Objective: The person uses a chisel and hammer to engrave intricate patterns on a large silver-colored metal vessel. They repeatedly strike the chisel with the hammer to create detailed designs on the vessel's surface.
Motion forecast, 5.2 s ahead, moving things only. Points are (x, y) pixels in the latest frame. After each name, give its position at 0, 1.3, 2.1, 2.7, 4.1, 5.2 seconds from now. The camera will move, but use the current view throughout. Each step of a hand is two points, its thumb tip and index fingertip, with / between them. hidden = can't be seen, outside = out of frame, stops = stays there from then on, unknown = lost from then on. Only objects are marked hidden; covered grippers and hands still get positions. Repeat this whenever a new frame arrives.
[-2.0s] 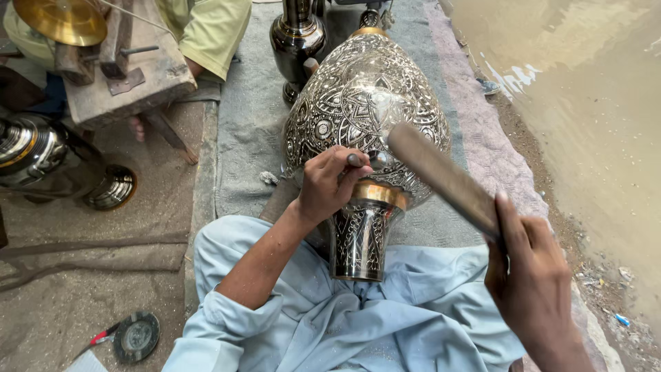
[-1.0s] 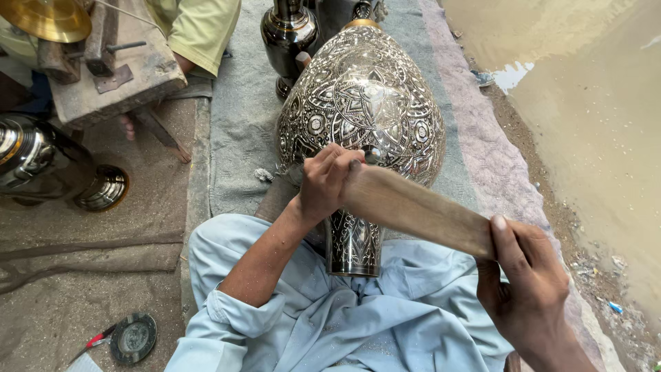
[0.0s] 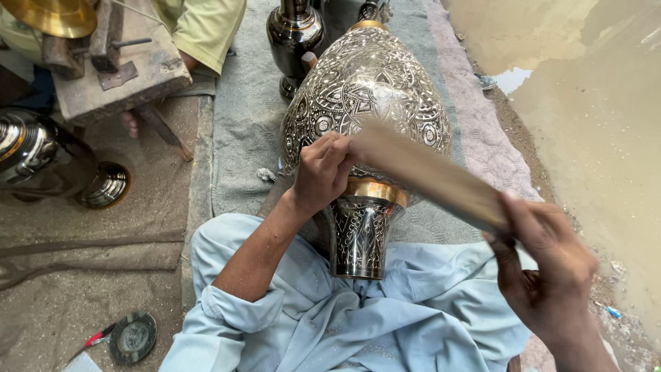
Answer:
small metal chisel: hidden (356, 133) (358, 136) (351, 141) (376, 140) hidden
flat wooden mallet stick: (449, 186) (578, 130) (458, 174) (534, 126) (491, 200) (455, 156)
left hand: (359, 154)/(357, 146) (366, 146)/(356, 129) (363, 147)/(356, 135) (359, 148)/(354, 135) (388, 150)/(383, 138) (392, 163)/(387, 149)
right hand: (500, 233)/(490, 193) (493, 220)/(518, 173) (501, 222)/(513, 170) (499, 211)/(512, 171) (470, 253)/(485, 255) (522, 198)/(515, 170)

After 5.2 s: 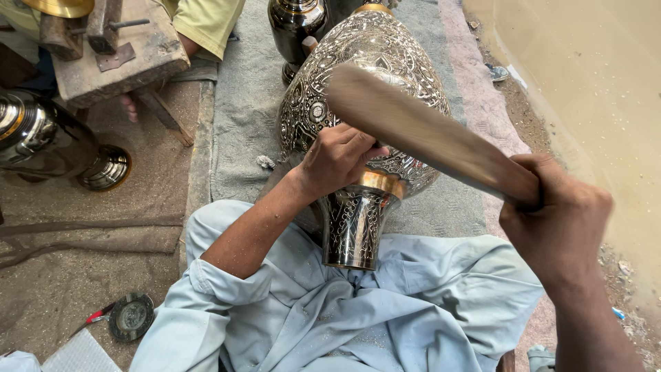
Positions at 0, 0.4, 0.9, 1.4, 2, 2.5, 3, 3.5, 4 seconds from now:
flat wooden mallet stick: (449, 145) (434, 152) (423, 145) (424, 147) (420, 149) (400, 153) (419, 141) (613, 147) (557, 103)
left hand: (384, 150)/(379, 136) (379, 151)/(378, 136) (377, 151)/(373, 139) (367, 147)/(368, 139) (371, 150)/(371, 142) (368, 151)/(366, 135) (378, 151)/(374, 137) (388, 146)/(382, 129) (386, 145)/(380, 130)
right hand: (517, 190)/(510, 161) (526, 185)/(514, 172) (517, 181)/(505, 158) (502, 182)/(493, 160) (517, 171)/(502, 162) (488, 182)/(479, 163) (508, 170)/(503, 156) (516, 156)/(538, 163) (468, 151)/(472, 151)

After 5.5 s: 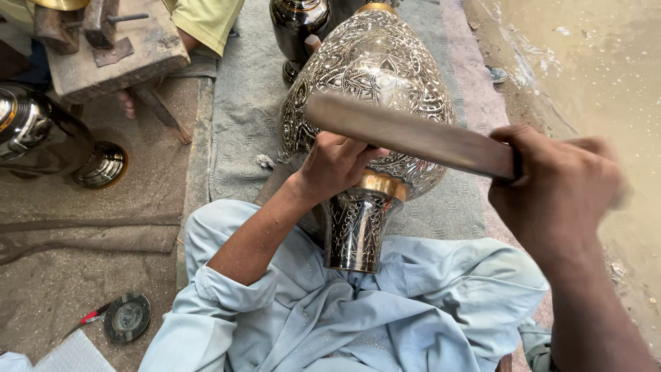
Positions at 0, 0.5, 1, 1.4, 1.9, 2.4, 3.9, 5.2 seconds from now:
small metal chisel: hidden (373, 142) (375, 139) (376, 136) (377, 133) (387, 137) hidden hidden
flat wooden mallet stick: (444, 145) (604, 117) (460, 151) (441, 171) (462, 193) (464, 152) (435, 154) (399, 120)
right hand: (505, 164)/(497, 147) (476, 143)/(489, 141) (519, 159)/(511, 149) (514, 187)/(507, 162) (448, 244)/(469, 219) (495, 246)/(518, 217) (486, 213)/(492, 179) (494, 223)/(488, 194)

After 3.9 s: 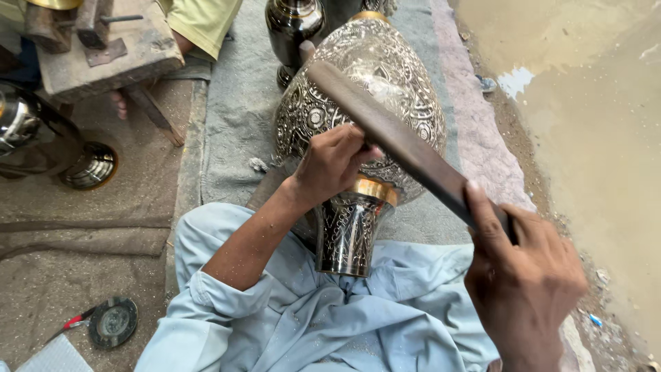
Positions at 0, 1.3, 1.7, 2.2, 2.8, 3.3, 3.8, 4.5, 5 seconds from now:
flat wooden mallet stick: (423, 160) (389, 126) (388, 137) (472, 181) (483, 114) (439, 127) (430, 118) (428, 141) (437, 115)
right hand: (472, 218)/(476, 185) (479, 228)/(474, 199) (486, 230)/(470, 200) (482, 222)/(498, 194) (502, 163)/(515, 162) (517, 177)/(516, 168) (503, 167)/(502, 153) (507, 169)/(505, 156) (514, 178)/(501, 161)

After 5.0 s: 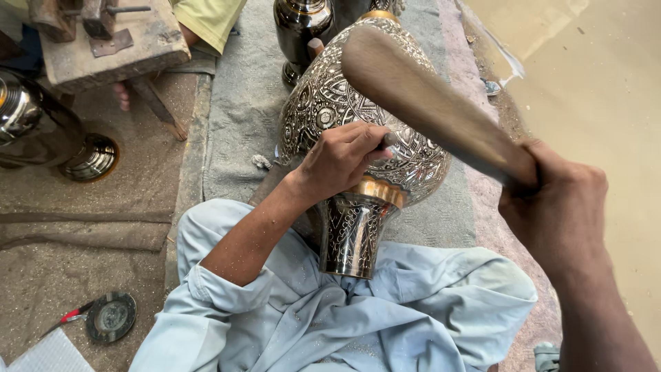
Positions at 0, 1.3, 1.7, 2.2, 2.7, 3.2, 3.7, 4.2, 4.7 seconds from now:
small metal chisel: (388, 139) hidden (394, 141) (395, 139) (391, 139) (388, 141) (384, 148) (235, 158) (242, 174)
flat wooden mallet stick: (449, 119) (470, 154) (463, 152) (497, 129) (459, 144) (479, 158) (499, 174) (465, 239) (566, 354)
left hand: (392, 155)/(392, 132) (398, 151)/(396, 133) (398, 153)/(395, 134) (397, 155)/(394, 135) (395, 153)/(394, 133) (391, 151)/(393, 129) (387, 156)/(384, 139) (237, 153)/(235, 141) (245, 170)/(244, 165)
right hand: (526, 186)/(514, 168) (510, 162)/(517, 145) (484, 172)/(485, 158) (487, 172)/(492, 154) (512, 177)/(503, 161) (536, 186)/(534, 166) (504, 201)/(515, 191) (434, 264)/(447, 265) (475, 284)/(472, 284)

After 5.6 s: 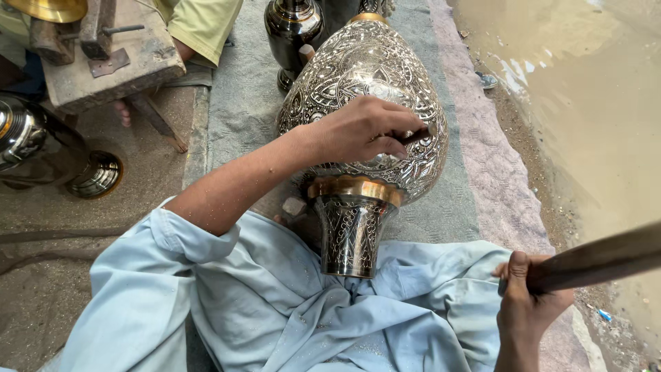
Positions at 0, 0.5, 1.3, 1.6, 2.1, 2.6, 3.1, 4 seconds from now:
flat wooden mallet stick: (594, 261) (571, 157) (577, 143) (591, 172) (550, 133) (571, 133) (542, 135) (542, 140)
left hand: (409, 156)/(423, 135) (406, 162)/(422, 143) (407, 155)/(418, 136) (406, 156)/(413, 137) (405, 153)/(415, 134) (403, 153)/(409, 130) stops
right hand: (517, 252)/(517, 267) (495, 216)/(511, 205) (495, 189)/(504, 191) (497, 182)/(507, 178) (496, 184)/(504, 185) (496, 180)/(505, 176) (497, 172)/(502, 170) (501, 170)/(508, 167)

